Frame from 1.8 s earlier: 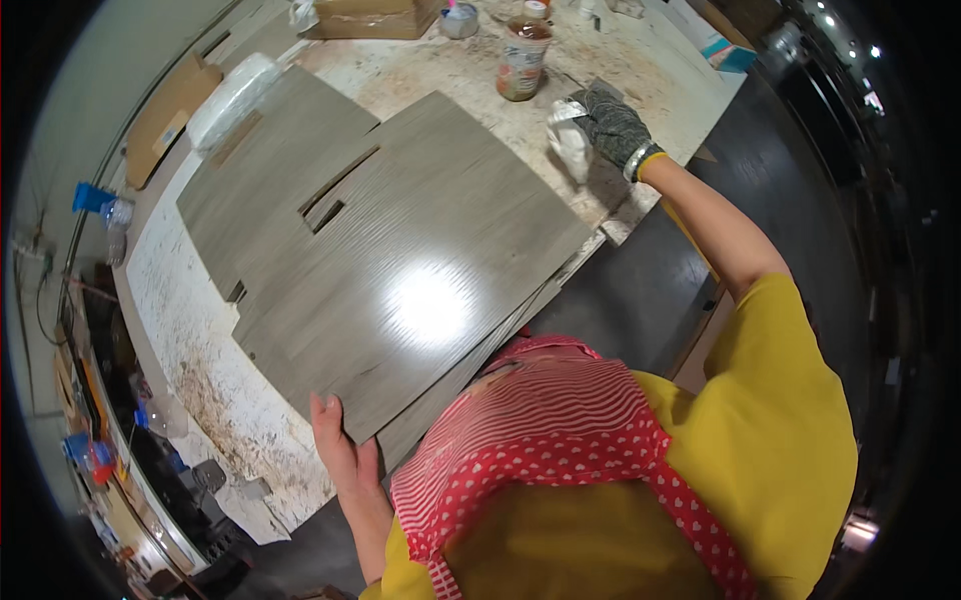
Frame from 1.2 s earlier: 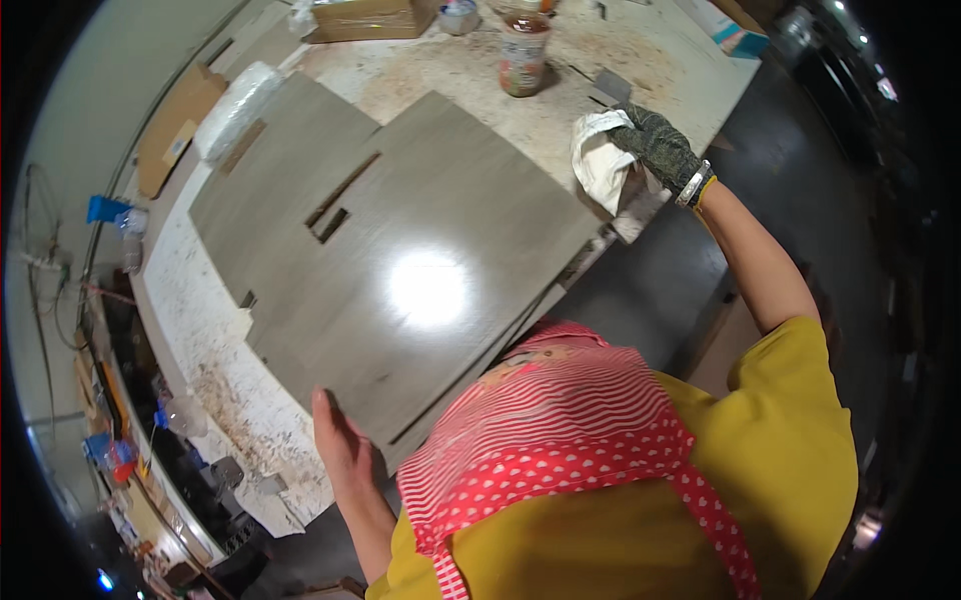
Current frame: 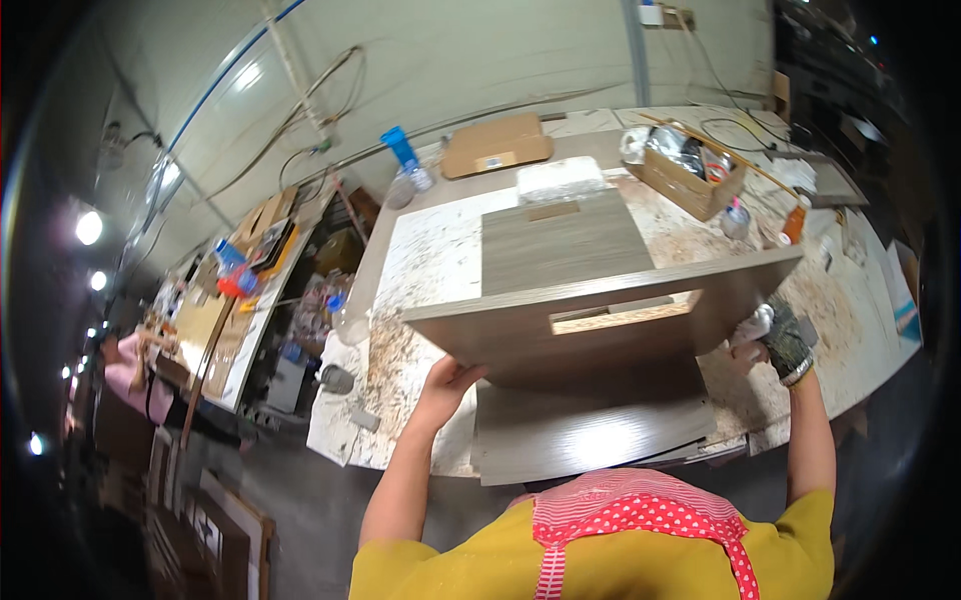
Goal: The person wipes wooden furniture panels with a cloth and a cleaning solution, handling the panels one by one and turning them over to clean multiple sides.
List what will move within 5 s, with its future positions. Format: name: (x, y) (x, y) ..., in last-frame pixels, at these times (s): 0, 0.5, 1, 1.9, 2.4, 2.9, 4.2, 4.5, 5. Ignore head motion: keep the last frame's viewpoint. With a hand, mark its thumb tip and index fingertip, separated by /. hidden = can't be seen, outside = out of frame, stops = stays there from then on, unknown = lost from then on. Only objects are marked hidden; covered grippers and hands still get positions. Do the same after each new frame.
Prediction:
white cleaning cloth: (752, 330) (853, 257) (537, 261) (705, 349) (753, 333) (515, 151) (638, 295) (582, 270) (578, 255)
gray wood panel with slot: (593, 334) (588, 336) (596, 338) (607, 283) (609, 268) (656, 351) (531, 271) (501, 252) (475, 252)
left hand: (481, 371)/(480, 355) (476, 329)/(468, 301) (448, 296)/(441, 263) (424, 279)/(426, 250) (361, 174)/(330, 120) (387, 114)/(424, 104) (338, 206)/(336, 177) (383, 153)/(390, 149) (328, 122)/(352, 141)
right hand: (756, 328)/(757, 313) (868, 277)/(861, 265) (554, 262)/(555, 239) (688, 360)/(701, 328) (746, 371)/(754, 299) (620, 307)/(569, 226) (650, 327)/(639, 230) (609, 315)/(586, 211) (607, 284)/(597, 212)

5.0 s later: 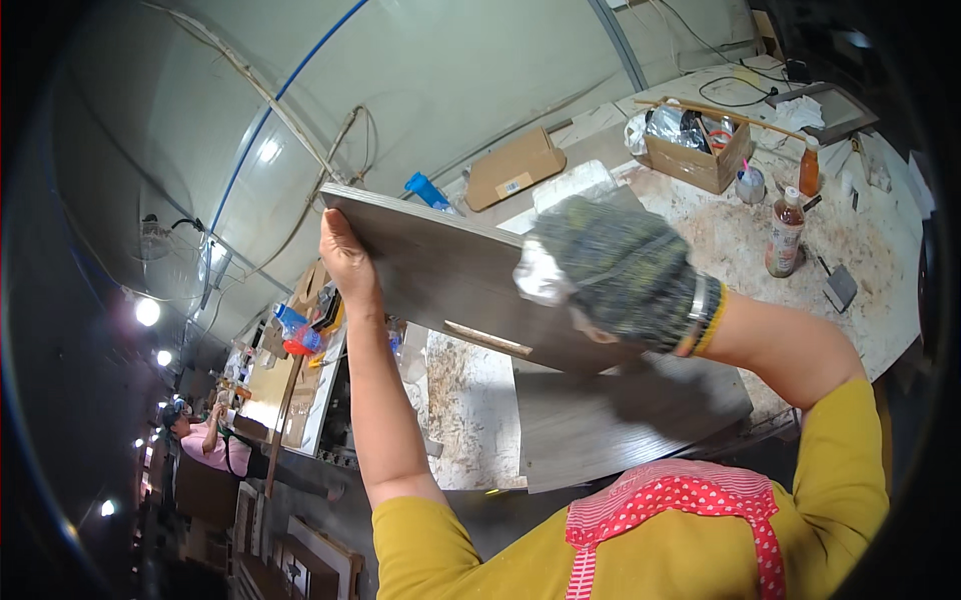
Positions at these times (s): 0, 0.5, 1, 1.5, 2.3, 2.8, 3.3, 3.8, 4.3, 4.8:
white cleaning cloth: (541, 276) (696, 356) (688, 331) (665, 280) (692, 354) (653, 366) (725, 333) (745, 320) (717, 340) (699, 263)
gray wood panel with slot: (478, 285) (509, 292) (559, 310) (578, 340) (483, 328) (457, 273) (596, 356) (633, 387) (638, 393) (635, 397)
left hand: (330, 210)/(357, 215) (327, 210)/(352, 201) (393, 291)/(392, 287) (632, 288)/(616, 256) (301, 321)/(310, 292) (296, 307)/(293, 285) (612, 434)/(621, 424) (737, 453)/(735, 436) (564, 342)/(550, 328) (518, 298)/(518, 312)
right hand: (576, 295)/(547, 235) (701, 356)/(700, 315) (694, 328)/(691, 279) (657, 320)/(664, 253) (688, 385)/(683, 337) (650, 382)/(633, 334) (692, 335)/(682, 316) (741, 305)/(737, 280) (701, 330)/(715, 308) (685, 249)/(693, 247)

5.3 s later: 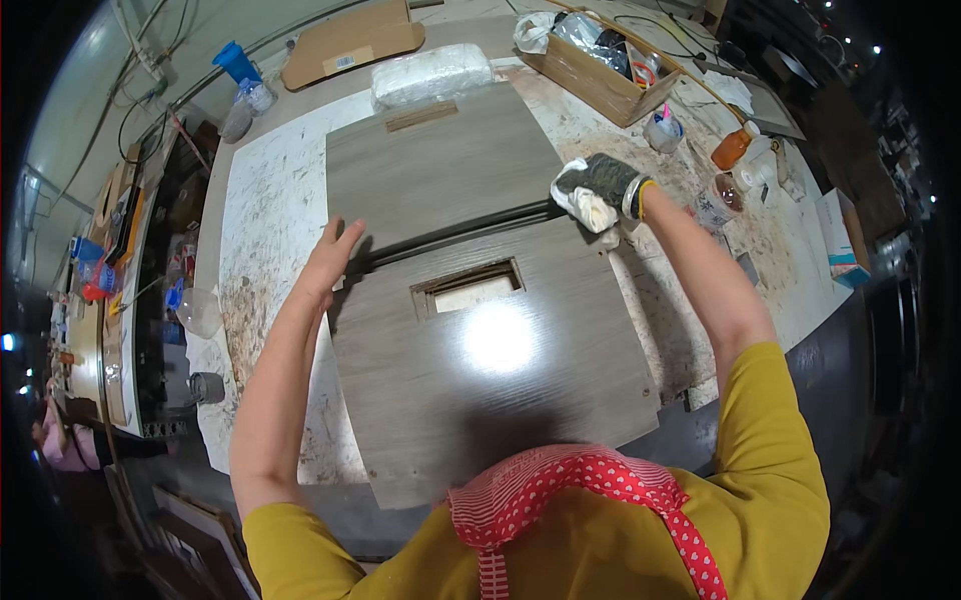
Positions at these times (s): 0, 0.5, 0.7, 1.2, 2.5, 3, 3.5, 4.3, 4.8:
white cleaning cloth: (586, 202) (608, 191) (629, 214) (465, 415) (525, 202) (698, 360) (692, 282) (596, 193) (630, 241)
gray wood panel with slot: (440, 172) (424, 176) (423, 202) (413, 406) (515, 413) (547, 401) (563, 407) (567, 340) (520, 367)
left hand: (360, 221)/(339, 220) (314, 204)/(328, 218) (322, 228)/(336, 234) (363, 423)/(374, 406) (393, 451)/(382, 413) (382, 449)/(372, 414) (387, 449)/(374, 409) (382, 448)/(370, 410) (235, 412)/(234, 375)
right hand: (575, 197)/(570, 191) (589, 173)/(582, 173) (614, 196)/(606, 202) (523, 454)/(512, 439) (526, 204)/(549, 190) (685, 384)/(680, 365) (679, 293)/(684, 268) (585, 186)/(576, 178) (622, 259)/(616, 242)

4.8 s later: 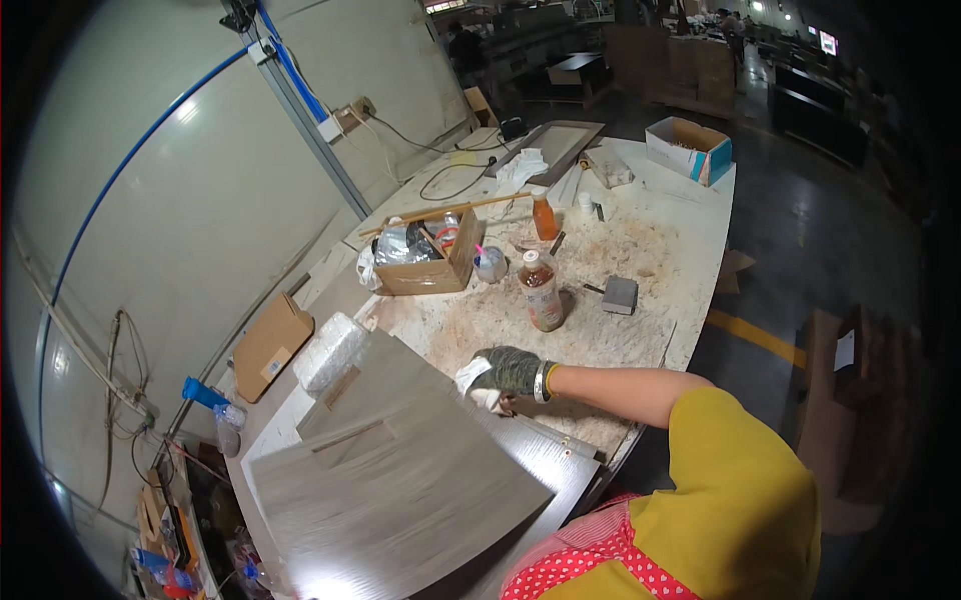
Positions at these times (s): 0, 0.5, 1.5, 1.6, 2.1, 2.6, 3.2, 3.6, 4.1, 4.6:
white cleaning cloth: (479, 382) (518, 312) (582, 377) (572, 379) (423, 476) (566, 405) (420, 452) (375, 403) (525, 222) (302, 494)
gray wood panel with slot: (398, 502) (450, 401) (464, 484) (457, 495) (464, 510) (477, 494) (454, 513) (431, 525) (411, 478) (357, 549)
left hand: outside/(306, 587) (526, 522)/(459, 443) (373, 540)/(388, 530) (372, 547)/(385, 537) (391, 563)/(404, 556) (397, 566)/(392, 552) (402, 567)/(393, 555) (389, 595)/(365, 577) (336, 563)/(316, 539) (291, 571)/(277, 554)
right hand: (481, 398)/(473, 390) (484, 310)/(446, 286) (580, 379)/(566, 368) (566, 372)/(553, 352) (467, 507)/(449, 507) (571, 417)/(559, 404) (446, 500)/(429, 490) (385, 409)/(376, 392) (515, 238)/(502, 233) (290, 468)/(268, 417)

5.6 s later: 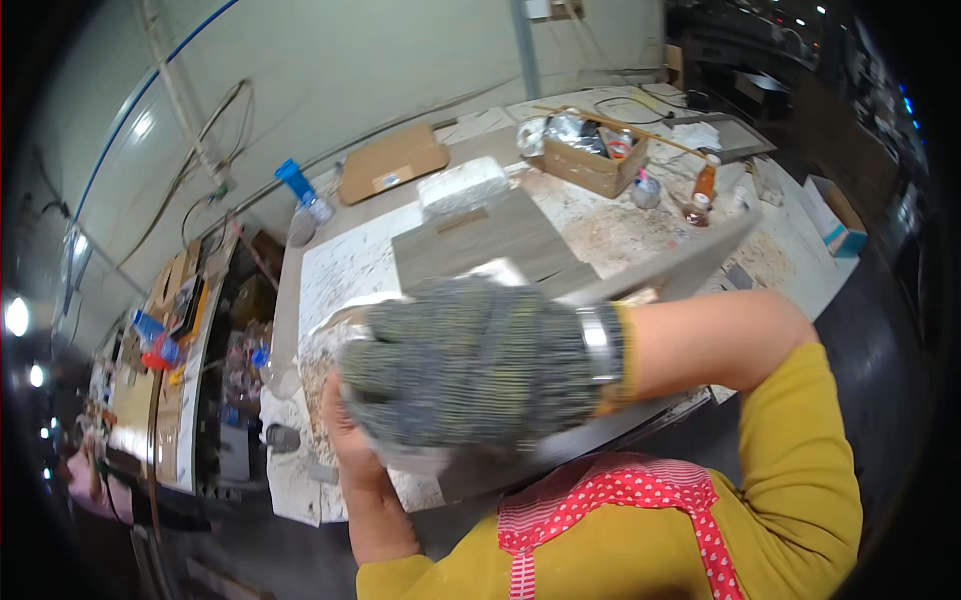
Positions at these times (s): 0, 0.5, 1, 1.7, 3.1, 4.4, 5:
white cleaning cloth: (360, 330) (665, 325) (418, 475) (409, 270) (674, 293) (714, 272) (731, 239)
gray wood panel with slot: (661, 277) (494, 388) (586, 335) (686, 265) (532, 301) (678, 297) (685, 208)
left hand: (380, 396)/(365, 376) (421, 436)/(400, 414) (420, 418)/(399, 388) (392, 379)/(379, 349) (317, 320)/(323, 296) (697, 257)/(682, 234) (674, 112)/(632, 79)
right hand: (477, 406)/(416, 377) (689, 345)/(650, 304) (490, 416)/(423, 403) (455, 371)/(419, 348) (673, 292)/(669, 264) (705, 275)/(701, 231) (733, 252)/(721, 209)

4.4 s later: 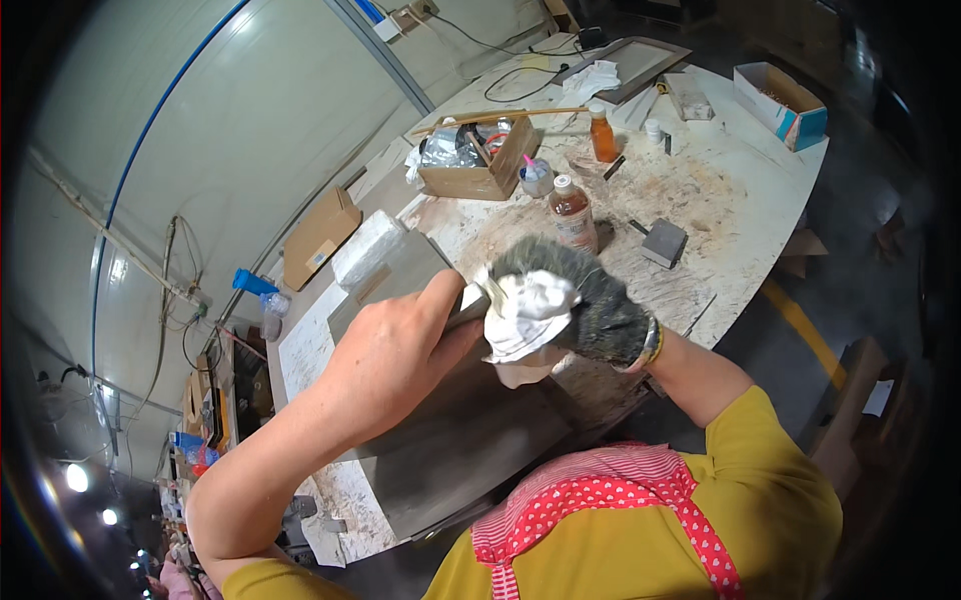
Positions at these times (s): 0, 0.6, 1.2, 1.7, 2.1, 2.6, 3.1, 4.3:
white cleaning cloth: (527, 319) (541, 270) (196, 449) (481, 230) (413, 260) (459, 367) (379, 343) (463, 246)
gray wood panel with slot: (451, 382) (334, 349) (393, 256) (316, 368) (341, 360) (326, 378) (265, 409) (347, 393)
left hand: (462, 332)/(450, 302) (205, 345)/(193, 316) (186, 427)/(163, 400) (174, 472)/(166, 452) (189, 448)/(189, 426) (173, 387)/(108, 351) (178, 439)/(167, 416) (222, 477)/(218, 457)
right hand: (513, 328)/(495, 275) (544, 289)/(519, 232) (273, 416)/(198, 397) (495, 224)/(467, 198) (406, 282)/(393, 244) (466, 379)/(448, 339) (421, 321)/(362, 280) (460, 253)/(447, 200)

